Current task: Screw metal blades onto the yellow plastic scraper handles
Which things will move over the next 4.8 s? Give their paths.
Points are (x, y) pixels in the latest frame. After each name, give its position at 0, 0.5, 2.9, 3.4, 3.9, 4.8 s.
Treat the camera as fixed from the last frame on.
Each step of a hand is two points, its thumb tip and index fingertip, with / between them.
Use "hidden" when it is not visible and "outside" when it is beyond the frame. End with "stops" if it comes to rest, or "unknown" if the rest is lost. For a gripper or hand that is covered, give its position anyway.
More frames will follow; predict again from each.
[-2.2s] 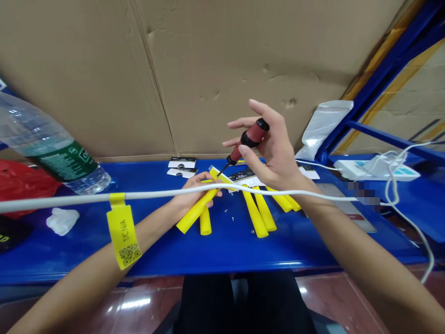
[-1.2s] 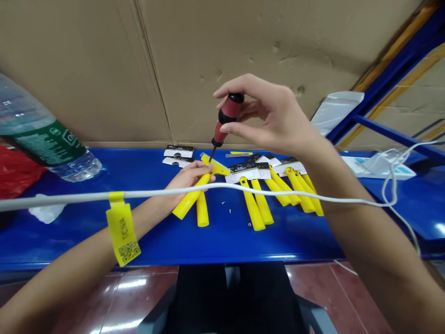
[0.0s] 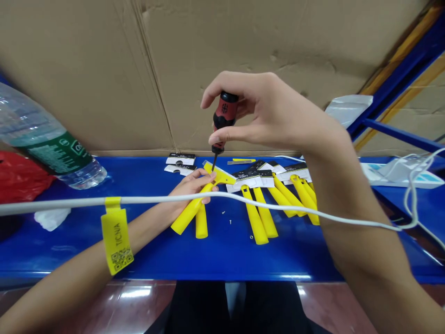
red and black screwdriver: (222, 122) (220, 124) (215, 120) (215, 113) (219, 113) (216, 117)
yellow plastic scraper: (195, 204) (194, 203) (192, 203) (190, 200) (190, 201) (188, 197)
left hand: (217, 174)/(207, 176) (217, 172)/(206, 175) (216, 173)/(205, 175) (213, 169)/(202, 171) (212, 170)/(204, 172) (209, 168)/(198, 168)
right hand: (210, 151)/(212, 114) (208, 150)/(212, 119) (204, 136)/(198, 104) (204, 137)/(203, 106) (210, 134)/(203, 99) (205, 138)/(207, 111)

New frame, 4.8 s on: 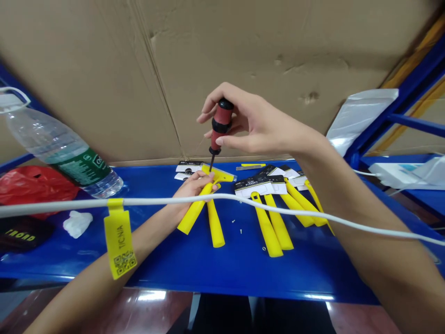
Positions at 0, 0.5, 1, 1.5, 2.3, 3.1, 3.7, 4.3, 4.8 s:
red and black screwdriver: (220, 128) (220, 129) (220, 132) (215, 134) (212, 133) (225, 173) (226, 171) (253, 129) (250, 124)
left hand: (217, 175)/(206, 175) (217, 179)/(206, 178) (217, 181)/(208, 180) (216, 179)/(209, 180) (220, 181)/(211, 177) (213, 175)/(205, 171) (215, 176)/(205, 172) (222, 181)/(215, 176) (222, 182)/(217, 180)
right hand: (210, 149)/(211, 123) (213, 154)/(212, 126) (211, 156)/(213, 128) (210, 158)/(205, 129) (203, 164)/(206, 130) (230, 188)/(224, 177) (234, 186)/(226, 178) (247, 161)/(241, 131) (243, 158)/(236, 124)

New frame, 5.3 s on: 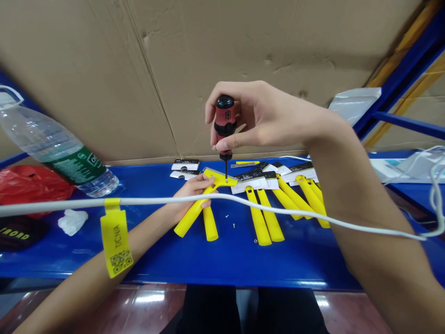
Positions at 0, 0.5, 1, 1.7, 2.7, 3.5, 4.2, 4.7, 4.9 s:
right hand: (218, 156)/(215, 131) (217, 158)/(215, 133) (219, 156)/(213, 128) (216, 156)/(214, 131) (215, 146)/(217, 120) (214, 148)/(214, 118) (216, 152)/(215, 121) (212, 148)/(213, 123) (213, 152)/(215, 127)

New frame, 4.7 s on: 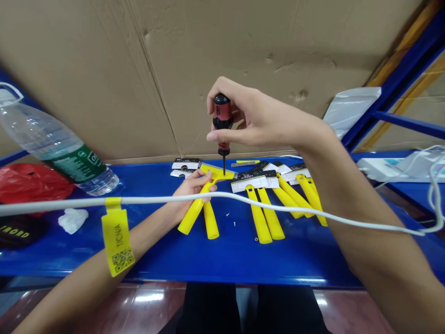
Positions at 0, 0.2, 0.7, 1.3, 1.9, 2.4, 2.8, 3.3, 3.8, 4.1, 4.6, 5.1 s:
left hand: (214, 174)/(209, 173) (213, 173)/(207, 174) (211, 173)/(204, 174) (210, 172)/(202, 174) (210, 172)/(202, 172) (209, 171)/(201, 172) (208, 170)/(201, 171) (206, 170)/(201, 171) stops
right hand: (214, 146)/(215, 121) (215, 149)/(217, 124) (219, 153)/(220, 129) (218, 153)/(218, 129) (221, 146)/(222, 122) (221, 148)/(218, 125) (217, 147)/(219, 125) (217, 147)/(214, 125) (214, 146)/(217, 125) (217, 148)/(214, 124) (214, 146)/(212, 126) (215, 144)/(211, 120)

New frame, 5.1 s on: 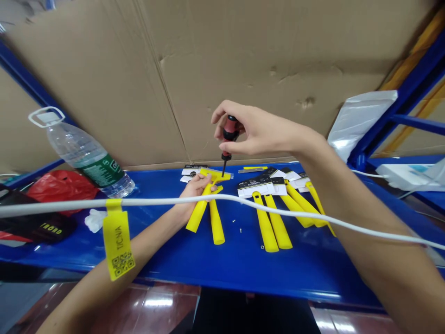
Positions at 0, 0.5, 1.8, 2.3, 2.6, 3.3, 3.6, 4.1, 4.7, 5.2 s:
red and black screwdriver: (229, 136) (228, 140) (232, 152) (252, 161) (268, 153) (269, 155) (264, 158) (268, 173) (293, 150) (295, 148)
yellow plastic scraper: (200, 205) (199, 204) (198, 195) (199, 172) (222, 164) (255, 145) (252, 153) (256, 157) (277, 146) (269, 146)
black and white card sleeve: (194, 170) (194, 170) (194, 170) (194, 170) (194, 170) (194, 170) (194, 170) (200, 173) (234, 171) (254, 183)
left hand: (213, 175)/(205, 177) (212, 179)/(208, 178) (208, 173)/(203, 172) (205, 154)/(196, 148) (227, 141)/(213, 132) (202, 172)/(185, 167) (206, 172)/(188, 167) (205, 173)/(193, 163) (233, 176)/(232, 173) (247, 181)/(243, 173)
right hand: (219, 153)/(215, 131) (222, 158)/(215, 137) (224, 166)/(231, 152) (248, 170)/(257, 166) (245, 159)/(257, 170) (248, 162)/(257, 152) (247, 166)/(255, 157) (252, 162)/(257, 160) (281, 139)/(279, 142) (272, 147)/(278, 139)

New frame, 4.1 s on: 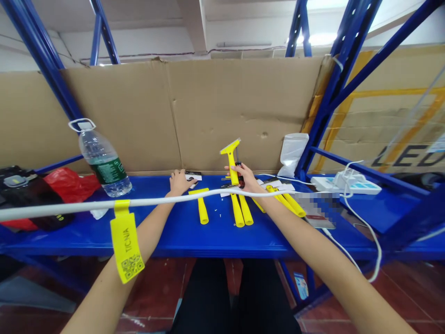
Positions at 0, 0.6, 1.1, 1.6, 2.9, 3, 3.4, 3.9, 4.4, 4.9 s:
red and black screwdriver: (240, 174) (253, 160) (254, 159) (240, 160) (257, 161) (252, 164) (249, 166) (244, 168) (242, 169) (248, 164)
yellow plastic scraper: (232, 164) (244, 157) (240, 158) (231, 175) (216, 178) (215, 180) (212, 183) (211, 183) (209, 184) (212, 177)
black and white card sleeve: (193, 177) (219, 169) (231, 171) (237, 174) (226, 171) (225, 169) (222, 166) (223, 166) (222, 167) (228, 164)
left hand: (196, 179)/(187, 172) (217, 178)/(217, 176) (226, 178)/(224, 173) (227, 175)/(220, 175) (226, 175)/(222, 177) (225, 174)/(222, 178) (224, 172)/(222, 174) (219, 164)/(219, 177) (219, 163)/(217, 180) (222, 179)/(213, 162)
right hand: (229, 166)/(234, 167) (245, 153)/(246, 156) (241, 157)/(246, 154) (232, 164)/(234, 164) (242, 156)/(249, 159) (239, 159)/(244, 161) (236, 161)/(240, 163) (231, 165)/(235, 166) (230, 166)/(233, 167) (234, 162)/(238, 163)

